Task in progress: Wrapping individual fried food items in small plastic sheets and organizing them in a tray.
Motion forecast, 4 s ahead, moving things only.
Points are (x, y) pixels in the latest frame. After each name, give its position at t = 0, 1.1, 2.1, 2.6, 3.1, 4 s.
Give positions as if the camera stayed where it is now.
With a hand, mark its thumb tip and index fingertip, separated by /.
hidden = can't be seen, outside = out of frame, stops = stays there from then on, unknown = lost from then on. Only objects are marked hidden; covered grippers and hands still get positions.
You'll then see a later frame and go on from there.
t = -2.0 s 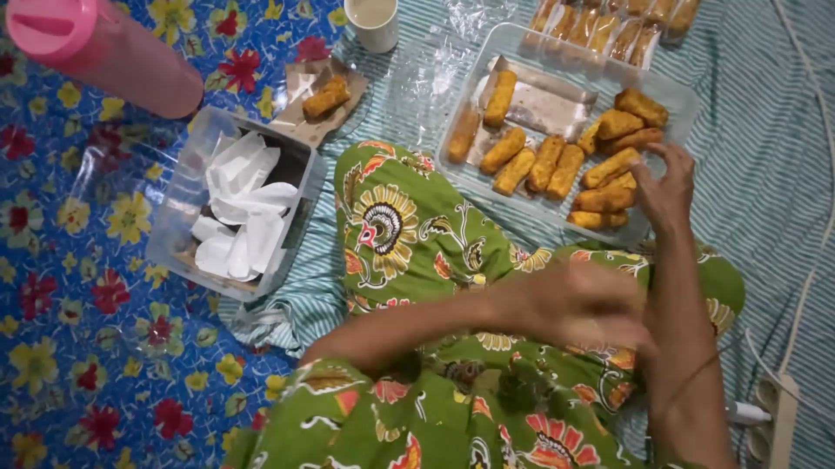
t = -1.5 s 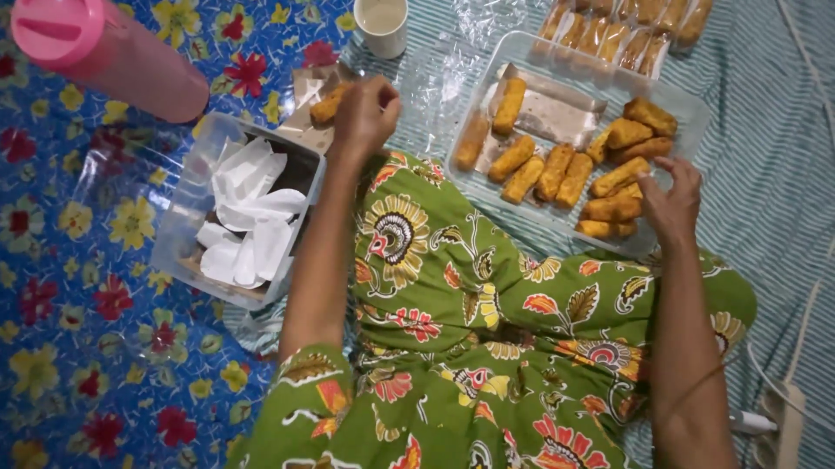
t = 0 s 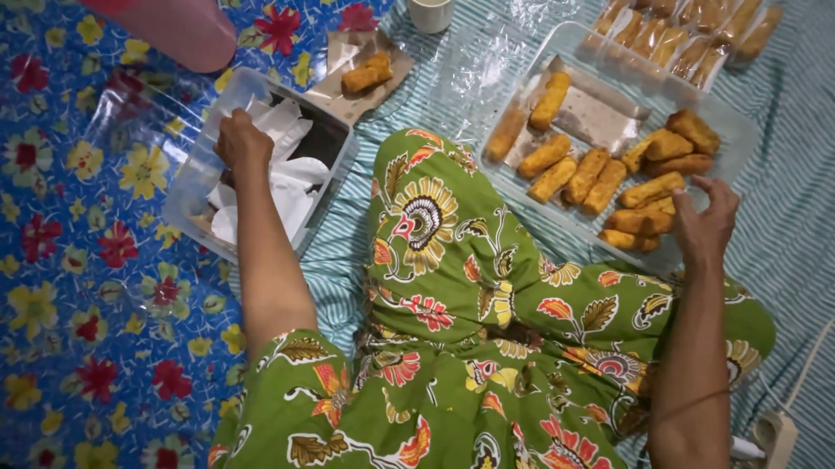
wide breaded fried roll: (367, 74) (367, 74) (367, 74) (367, 74) (383, 67) (388, 62)
white paper liner: hidden hidden (540, 169) (556, 182) (559, 185) (555, 195)
left hand: (255, 139)/(248, 120) (249, 105)/(249, 109) (519, 182)/(519, 171) (379, 77)/(364, 39) (374, 82)/(368, 53) (387, 96)/(391, 57)
right hand: (681, 193)/(690, 182) (683, 201)/(694, 189) (532, 151)/(523, 140) (566, 164)/(546, 159) (601, 170)/(553, 161) (585, 182)/(550, 171)

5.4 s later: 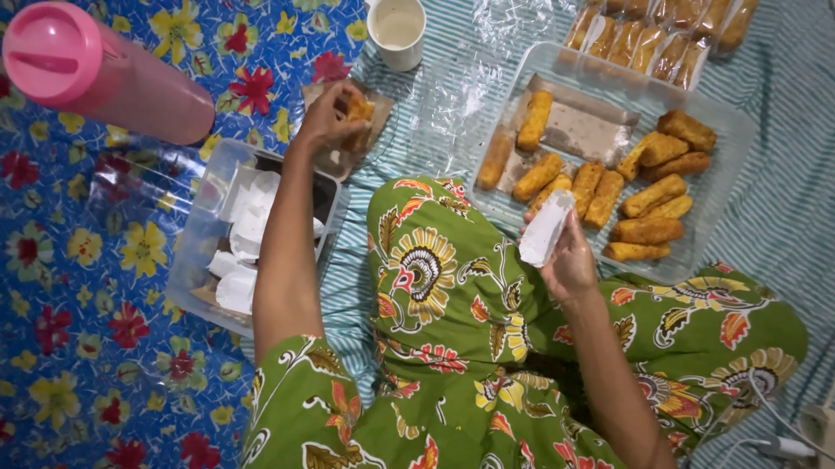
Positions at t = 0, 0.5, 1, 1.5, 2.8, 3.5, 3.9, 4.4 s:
wide breaded fried roll: (356, 108) (549, 145) (633, 197) (639, 199) (648, 202) (630, 212) stops
white paper liner: (545, 228) (557, 200) (632, 190) (645, 192) (640, 200) (630, 206) stops
left hand: (367, 125)/(359, 100) (547, 164)/(550, 128) (621, 223)/(635, 180) (624, 215)/(634, 173) (607, 219)/(615, 185) (602, 228)/(620, 181) stops
right hand: (576, 212)/(547, 200) (593, 190)/(559, 172) (653, 203)/(602, 175) (671, 208)/(605, 208) (694, 205)/(630, 168) (682, 212)/(617, 178) stops

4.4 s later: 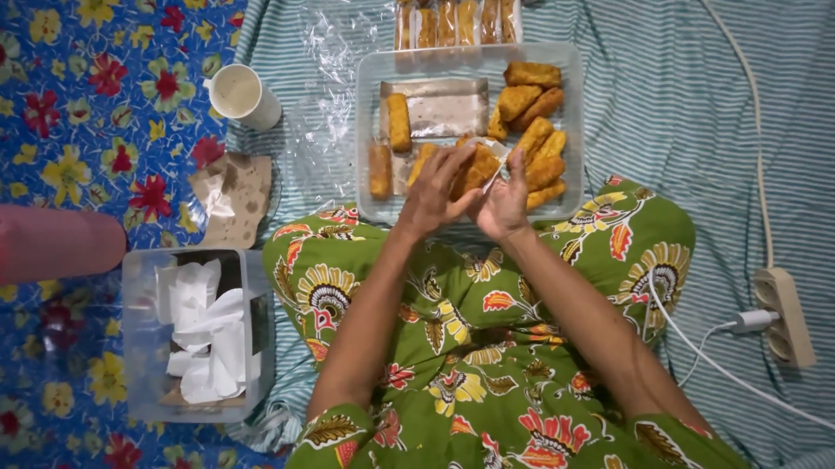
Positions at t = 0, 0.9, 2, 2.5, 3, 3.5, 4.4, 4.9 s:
left hand: (477, 192)/(473, 149) (459, 166)/(452, 155) (486, 198)/(476, 166) (485, 190)/(478, 158) (488, 192)/(483, 170) (491, 200)/(469, 159) (485, 192)/(474, 160) (474, 183)/(465, 154)
right hand: (522, 148)/(464, 142) (530, 147)/(468, 140) (503, 151)/(469, 149) (507, 147)/(470, 144) (509, 148)/(468, 146) (504, 152)/(465, 156) (522, 149)/(465, 142) (520, 145)/(468, 145)

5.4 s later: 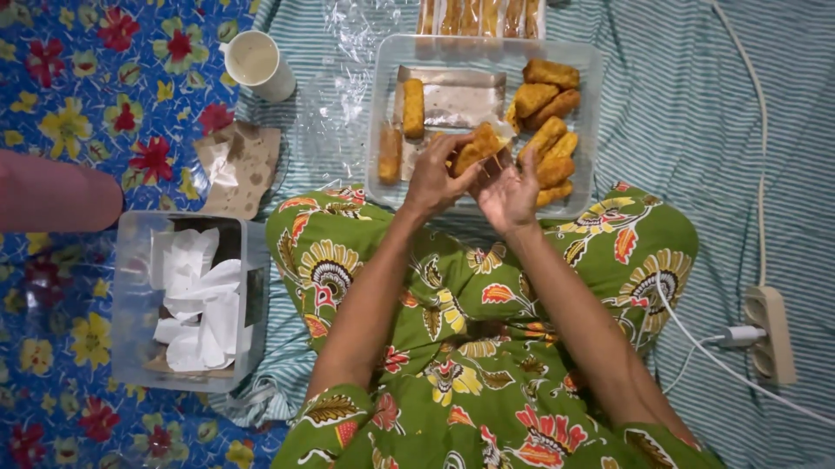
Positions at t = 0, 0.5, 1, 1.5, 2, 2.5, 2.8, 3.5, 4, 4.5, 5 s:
wide breaded fried roll: (476, 149) (474, 150) (477, 158) (476, 159) (471, 152) (436, 131) (288, 106) (248, 143) stops
white paper liner: (493, 142) (485, 154) (489, 162) (491, 160) (480, 156) (446, 136) (295, 99) (248, 139) (246, 151) stops
left hand: (479, 166)/(473, 135) (481, 168)/(465, 140) (475, 159)/(466, 142) (473, 156)/(465, 145) (479, 177)/(463, 142) (443, 152)/(430, 121) (299, 130)/(278, 104) (252, 155)/(240, 148) (203, 147)/(206, 147) (228, 150)/(219, 148) (230, 153)/(235, 154)
right hand: (536, 144)/(496, 141) (517, 148)/(483, 136) (497, 148)/(469, 142) (486, 165)/(482, 145) (518, 151)/(480, 135) (527, 146)/(479, 127) (509, 146)/(467, 135) (503, 145)/(466, 137) (504, 144)/(467, 136) (504, 144)/(467, 136) (514, 144)/(469, 136)

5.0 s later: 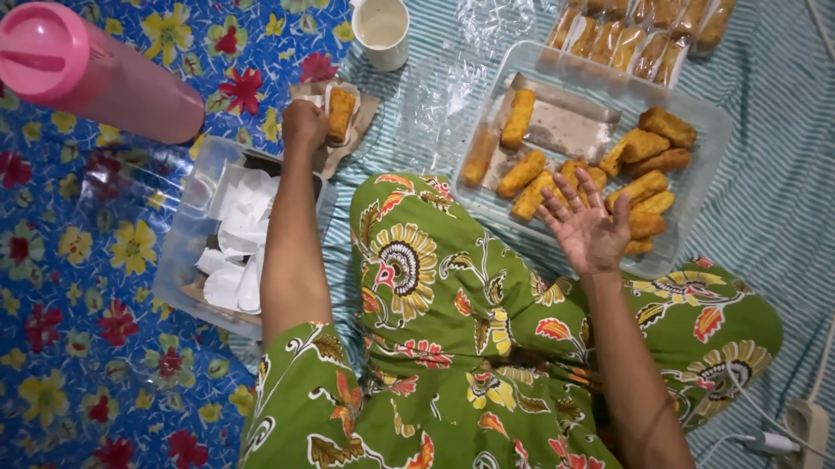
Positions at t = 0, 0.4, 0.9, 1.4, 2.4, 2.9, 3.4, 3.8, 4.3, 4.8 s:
white paper liner: (335, 112) (321, 101) (302, 68) (363, 58) (577, 203) (609, 200) (670, 173) (627, 165) (606, 172) (608, 172)
left hand: (318, 109)/(322, 111) (296, 97)/(302, 99) (279, 78)/(282, 80) (342, 67)/(342, 63) (564, 202)/(561, 198) (574, 216)/(577, 206) (533, 121)/(534, 114) (599, 153)/(596, 135) (586, 176)/(588, 167) (613, 180)/(598, 167)
right hand: (631, 196)/(580, 172) (631, 194)/(580, 171) (628, 193)/(581, 171) (630, 192)/(583, 170) (593, 192)/(576, 181) (629, 182)/(613, 170) (712, 157)/(690, 142) (673, 151)/(642, 133) (651, 152)/(622, 138) (639, 150)/(616, 139)

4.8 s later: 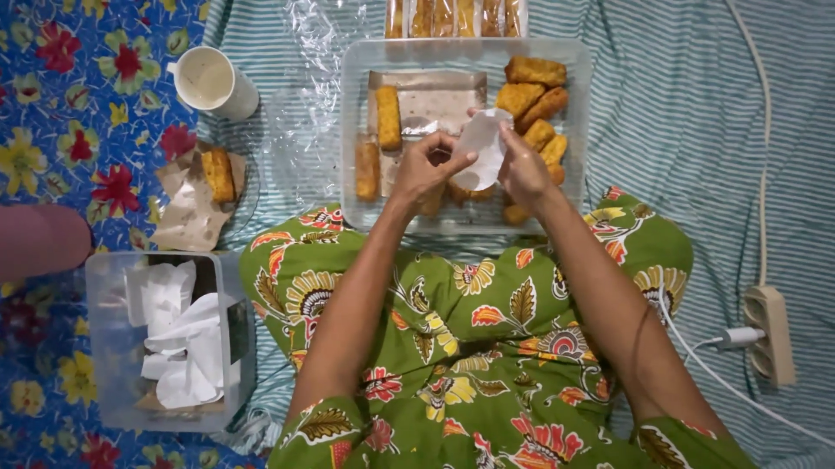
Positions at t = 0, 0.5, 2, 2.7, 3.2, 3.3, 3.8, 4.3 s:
white paper liner: (480, 150) (440, 154) (358, 163) (349, 141) (352, 140) (352, 140) stops
dark golden fried roll: (536, 72) (536, 72) (536, 72) (516, 71) (520, 69) (519, 69) (536, 73) (554, 72)
left hand: (477, 163)/(461, 153) (432, 140)/(422, 126) (332, 150)/(350, 143) (317, 132)/(346, 112) (319, 130)/(348, 112) (319, 130)/(348, 111) (323, 130)/(350, 111) (330, 128)/(356, 112)
right hand: (498, 119)/(479, 111) (538, 114)/(540, 92) (533, 137)/(528, 110) (504, 133)/(499, 76) (537, 73)/(497, 64) (537, 73)/(508, 65) (526, 74)/(528, 65) (560, 73)/(558, 63)

